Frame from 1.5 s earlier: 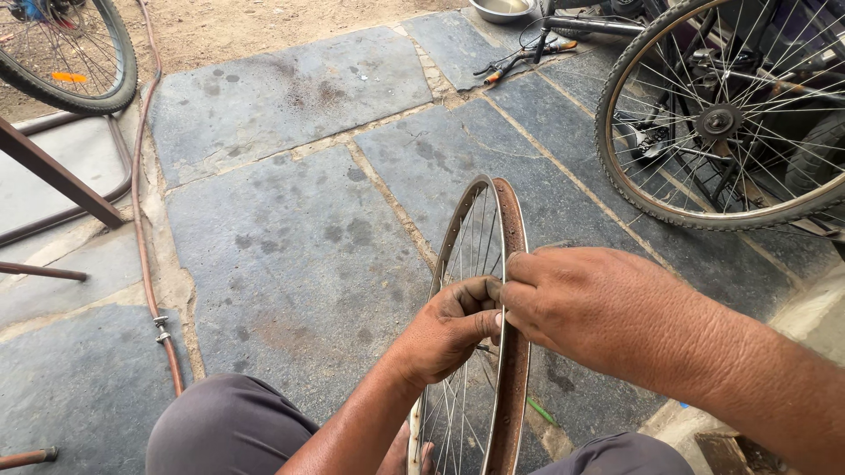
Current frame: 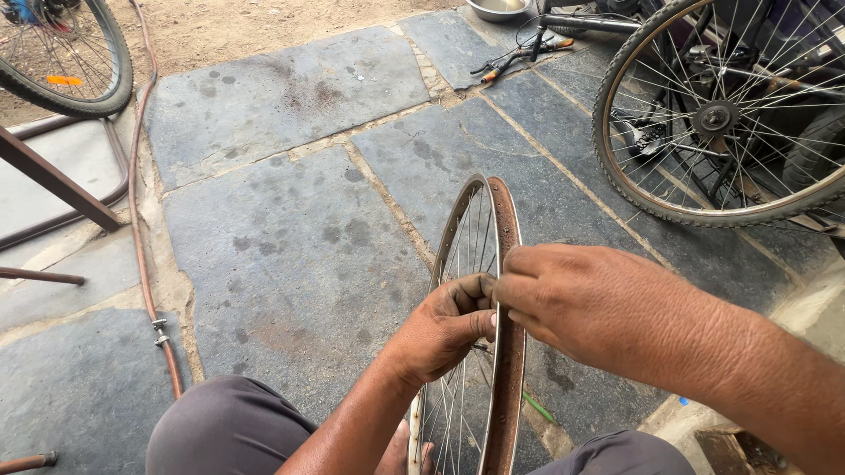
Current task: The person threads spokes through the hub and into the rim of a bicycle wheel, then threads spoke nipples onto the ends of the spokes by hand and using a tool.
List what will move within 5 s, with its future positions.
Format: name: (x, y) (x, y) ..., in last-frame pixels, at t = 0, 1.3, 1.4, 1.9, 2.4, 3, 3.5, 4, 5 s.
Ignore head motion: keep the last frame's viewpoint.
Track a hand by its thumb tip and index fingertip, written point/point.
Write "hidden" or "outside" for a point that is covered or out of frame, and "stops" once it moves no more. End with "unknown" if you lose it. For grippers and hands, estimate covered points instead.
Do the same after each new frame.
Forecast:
rusty spoked bicycle wheel without tire: (471, 347) (473, 350) (472, 350) (475, 352) (473, 350) (484, 356) (501, 357) (482, 357) (382, 360)
left hand: (504, 317)/(510, 304) (500, 316)/(513, 301) (501, 317)/(514, 302) (502, 316)/(514, 304) (498, 318)/(511, 303) (497, 320)/(506, 303) (456, 319)/(461, 310) (482, 386)/(496, 381) (314, 324)/(327, 315)
right hand: (513, 327)/(509, 306) (510, 332)/(508, 305) (512, 332)/(513, 306) (512, 332)/(514, 310) (519, 331)/(510, 310) (530, 332)/(523, 316) (570, 358)/(569, 327) outside (394, 370)/(408, 353)

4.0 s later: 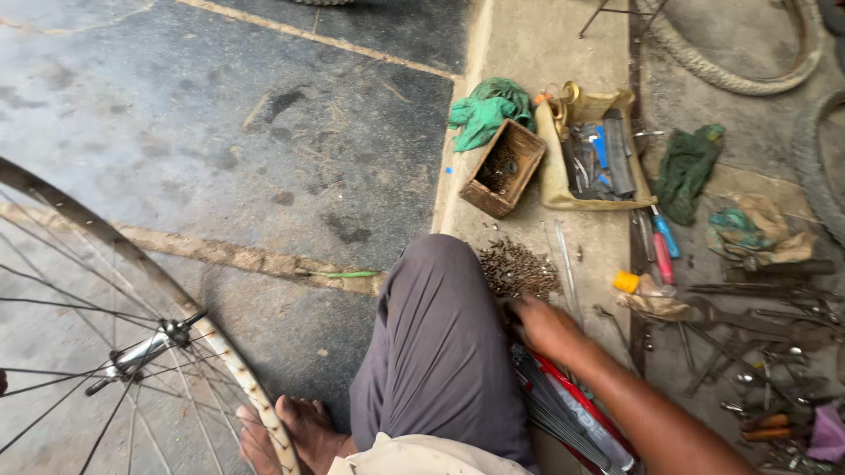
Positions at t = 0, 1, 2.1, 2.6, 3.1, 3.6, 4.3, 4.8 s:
rusty spoked bicycle wheel without tire: (125, 359) outside outside outside outside outside outside outside
left hand: (154, 389)/(182, 357) outside outside outside outside outside outside outside
right hand: (520, 324)/(508, 297) outside outside outside outside outside outside outside

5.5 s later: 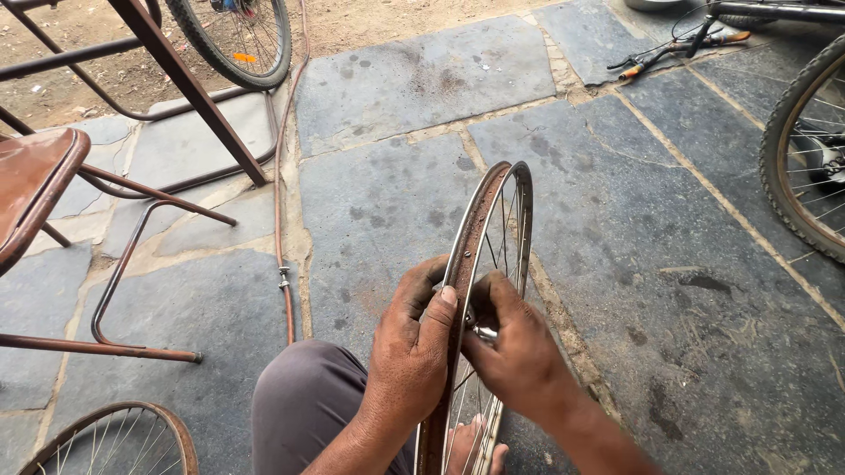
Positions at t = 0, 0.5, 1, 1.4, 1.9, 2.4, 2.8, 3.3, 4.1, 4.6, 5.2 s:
rusty spoked bicycle wheel without tire: (477, 336) (484, 331) (489, 338) (500, 341) (499, 339) (500, 338) (507, 338) (516, 338) (523, 337) (518, 333) (525, 339)
left hand: (450, 292)/(455, 264) (459, 292)/(461, 262) (466, 298)/(470, 264) (480, 298)/(479, 265) (486, 297)/(485, 263) (490, 295)/(487, 261) (497, 298)/(493, 261) (506, 301)/(502, 264) (514, 302)/(513, 265) (508, 300)/(506, 262) (516, 304)/(512, 264)
right hand: (457, 323)/(464, 305) (461, 318)/(455, 290) (484, 328)/(482, 314) (472, 322)/(474, 293) (494, 327)/(496, 303) (491, 332)/(478, 291) (506, 328)/(503, 307) (496, 318)/(497, 289) (511, 309)/(519, 282) stops

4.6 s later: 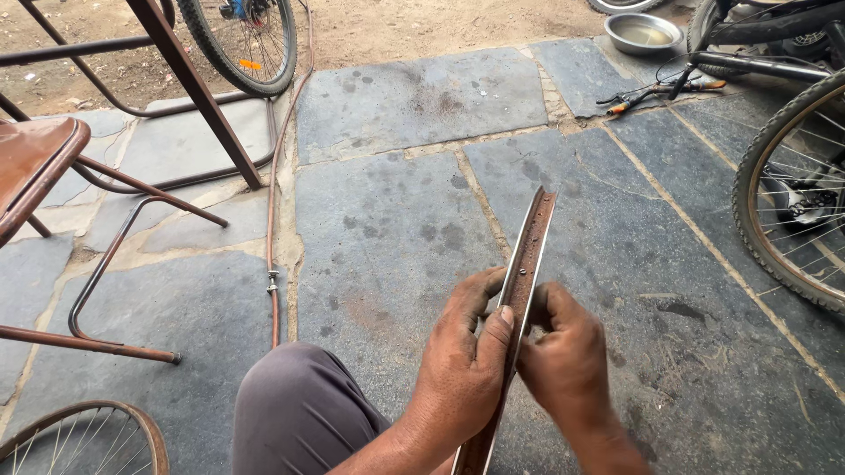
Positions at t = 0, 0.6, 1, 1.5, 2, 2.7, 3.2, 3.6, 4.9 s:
left hand: (505, 312)/(503, 277) (512, 317)/(509, 279) (507, 316)/(502, 280) (506, 314)/(507, 277) (501, 318)/(499, 281) (514, 389)/(514, 317) (508, 389)/(509, 316) (510, 386)/(509, 314) (521, 381)/(520, 316)
right hand: (497, 317)/(509, 302) (500, 319)/(512, 299) (501, 329)/(500, 311) (509, 333)/(512, 312) (516, 337)/(490, 310) (514, 331)/(519, 312) (519, 339)/(490, 312) (492, 317)/(515, 311) (500, 314)/(523, 313)

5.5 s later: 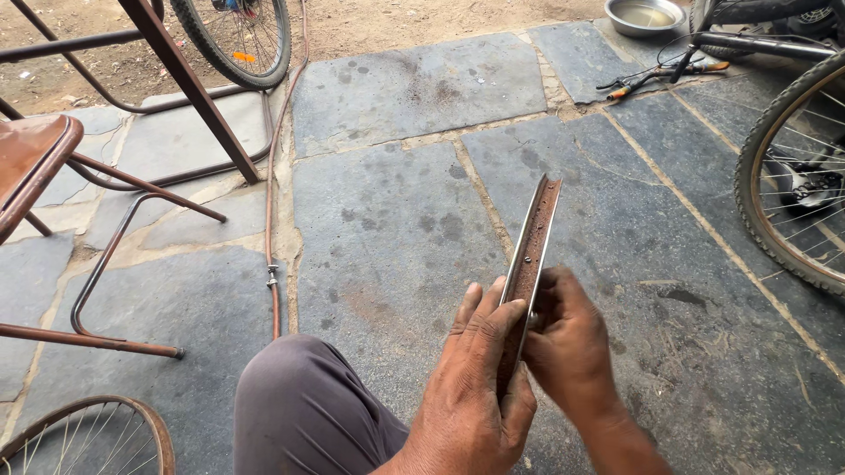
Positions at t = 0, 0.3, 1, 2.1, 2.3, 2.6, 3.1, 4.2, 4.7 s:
left hand: (514, 371)/(516, 304) (512, 371)/(514, 303) (510, 375)/(512, 315) (511, 379)/(509, 317) (519, 378)/(517, 315) (514, 386)/(490, 297) (514, 391)/(513, 311) (516, 384)/(514, 314) (504, 392)/(506, 322)
right hand: (506, 312)/(518, 293) (502, 316)/(493, 300) (508, 327)/(513, 312) (525, 337)/(505, 314) (505, 309)/(527, 307) (513, 336)/(519, 316) (529, 333)/(511, 310) (503, 322)/(522, 314) (491, 320)/(526, 317)

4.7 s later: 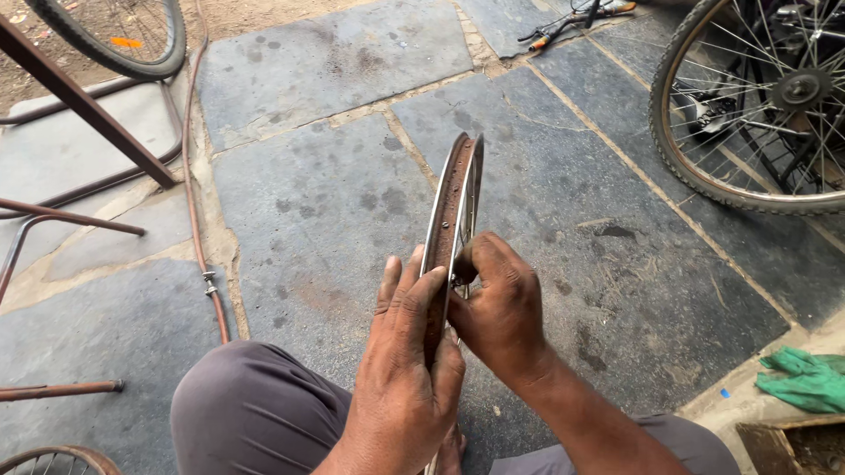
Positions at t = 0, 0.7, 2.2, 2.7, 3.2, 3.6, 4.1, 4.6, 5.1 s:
rusty spoked bicycle wheel without tire: (444, 306) (449, 300) (438, 308) (461, 306) (444, 304) (436, 307) (420, 301) (401, 302) (448, 332)
round metal spoke wrench: (457, 281) (511, 289) hidden hidden hidden hidden hidden hidden hidden
thin silver spoke: hidden hidden hidden hidden hidden (550, 332) (543, 333) (538, 342) (536, 348)
left hand: (441, 345)/(432, 277) (412, 295)/(420, 269) (484, 417)/(465, 401) (394, 338)/(386, 256) (381, 327)/(358, 260) (375, 389)/(341, 314) (354, 392)/(322, 328) (350, 444)/(310, 378) (386, 345)/(367, 306)
right hand: (421, 279)/(456, 270) (524, 295)/(527, 290) outside unknown

